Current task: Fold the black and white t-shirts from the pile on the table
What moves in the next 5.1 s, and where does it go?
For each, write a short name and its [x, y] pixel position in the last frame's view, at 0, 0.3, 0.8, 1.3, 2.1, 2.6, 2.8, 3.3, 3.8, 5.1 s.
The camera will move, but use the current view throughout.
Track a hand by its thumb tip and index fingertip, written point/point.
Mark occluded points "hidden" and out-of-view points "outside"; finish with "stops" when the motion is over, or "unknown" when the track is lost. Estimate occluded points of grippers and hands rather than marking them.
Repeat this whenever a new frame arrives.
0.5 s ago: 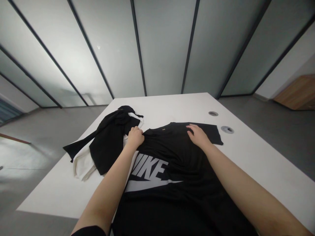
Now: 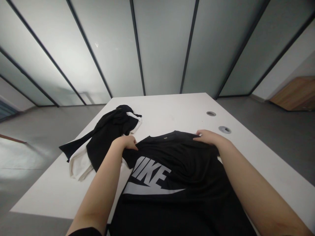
black Nike t-shirt: [173, 180] [171, 179] [169, 170] [169, 164] [169, 163] [171, 157] [171, 159] [181, 182] [177, 165] [176, 166]
left hand: [137, 151]/[134, 149] [133, 131]/[133, 132] [136, 118]/[135, 118] [130, 116]/[131, 116] [143, 125]/[145, 116] [159, 142]/[155, 133] [160, 143]/[157, 134] [175, 154]/[166, 146] [158, 131]/[152, 125] [130, 125]/[129, 122]
right hand: [194, 139]/[195, 138] [199, 128]/[199, 131] [206, 123]/[203, 121] [203, 115]/[205, 113] [189, 125]/[188, 113] [173, 142]/[173, 134] [175, 144]/[176, 134] [175, 149]/[178, 141] [175, 133]/[177, 126] [181, 133]/[180, 127]

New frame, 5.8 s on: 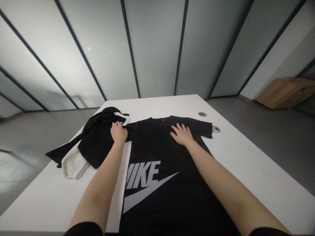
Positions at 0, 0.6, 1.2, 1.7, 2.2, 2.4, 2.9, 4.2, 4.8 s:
black Nike t-shirt: [169, 167] [167, 169] [167, 174] stops
left hand: [123, 129]/[124, 123] [141, 136]/[136, 130] [155, 131]/[150, 126] [139, 131]/[134, 127] [150, 132]/[145, 126] [150, 131]/[146, 125] [136, 132]/[133, 128] [135, 123]/[131, 120] [138, 134]/[137, 131]
right hand: [171, 132]/[172, 126] [173, 132]/[180, 126] [159, 134]/[164, 126] [178, 126]/[181, 122] [167, 132]/[169, 126] [167, 131]/[170, 125] [178, 129]/[180, 125] [184, 120]/[183, 122] [169, 128]/[168, 129]

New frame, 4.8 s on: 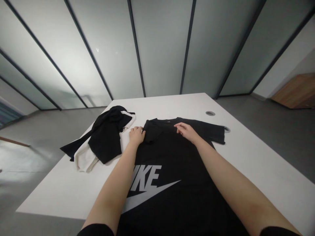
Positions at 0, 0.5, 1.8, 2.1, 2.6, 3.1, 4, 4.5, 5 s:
black Nike t-shirt: [171, 172] [171, 171] [172, 171] [172, 171] [172, 171] [171, 172] [172, 172] [170, 170] [170, 180]
left hand: [144, 132]/[142, 130] [147, 131]/[146, 127] [148, 131]/[145, 127] [147, 130]/[144, 125] [154, 128]/[148, 123] [157, 132]/[155, 127] [155, 130]/[152, 126] [155, 132]/[151, 127] [157, 129]/[152, 123]
right hand: [175, 126]/[173, 128] [157, 148]/[153, 138] [159, 143]/[156, 137] [158, 144]/[155, 136] [158, 144]/[156, 137] [159, 141]/[158, 135] [160, 141]/[159, 134] [162, 136]/[166, 128] [161, 142]/[165, 133]

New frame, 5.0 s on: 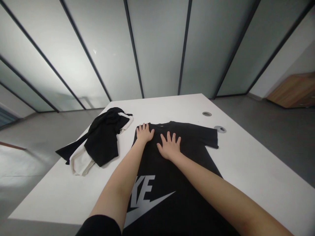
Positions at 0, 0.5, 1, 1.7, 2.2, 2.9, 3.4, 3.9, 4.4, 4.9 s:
left hand: [153, 130]/[149, 125] [145, 125]/[150, 123] [143, 127]/[147, 126] [154, 132]/[157, 133] [155, 133]/[157, 134] [157, 135]/[160, 136] [158, 137]/[161, 138] stops
right hand: [157, 143]/[162, 135] [160, 137]/[161, 131] [196, 121]/[194, 120] [207, 133]/[211, 133] [194, 123]/[195, 121] [174, 136]/[174, 130] [177, 129]/[180, 125] [174, 128]/[179, 121] [174, 130]/[179, 123] [173, 130]/[180, 124]

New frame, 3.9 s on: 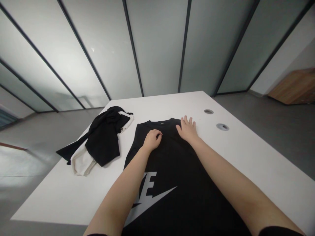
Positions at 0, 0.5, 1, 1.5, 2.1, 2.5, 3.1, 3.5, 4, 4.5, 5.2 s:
black Nike t-shirt: [168, 177] [168, 177] [169, 178] [169, 178] [170, 181] [166, 155] [164, 150] [165, 152] [164, 152] [163, 145] [162, 135]
left hand: [160, 136]/[162, 136] [160, 136]/[163, 137] [161, 136]/[163, 137] [158, 137]/[157, 132] [148, 152]/[140, 142] [148, 135]/[141, 128] [146, 131]/[146, 130] [162, 143]/[158, 134] [144, 151]/[140, 142] [148, 152]/[143, 141] [145, 143]/[144, 135]
right hand: [176, 126]/[180, 119] [175, 128]/[180, 121] [175, 128]/[182, 122] [176, 131]/[182, 126] [180, 150]/[184, 139] [173, 133]/[177, 125] [175, 129]/[174, 124] [163, 142]/[164, 133] [181, 143]/[182, 134] [174, 147]/[177, 137] [176, 137]/[177, 129]

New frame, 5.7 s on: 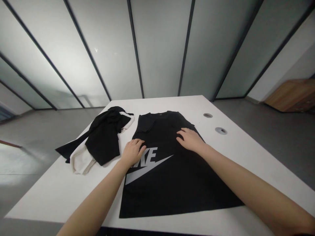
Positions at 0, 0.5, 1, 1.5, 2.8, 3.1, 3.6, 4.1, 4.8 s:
black Nike t-shirt: [167, 149] [167, 150] [166, 150] [166, 151] [164, 148] [165, 149] [165, 148] [164, 136] [162, 132]
left hand: [144, 146]/[144, 143] [141, 145]/[143, 144] [141, 146]/[142, 142] [141, 147]/[139, 140] [133, 135]/[134, 133] [136, 135]/[136, 132] [143, 139]/[143, 135] [149, 146]/[145, 137] [142, 142]/[140, 136]
right hand: [177, 138]/[177, 133] [173, 125]/[170, 124] [176, 124]/[181, 119] [168, 150]/[167, 140] unknown

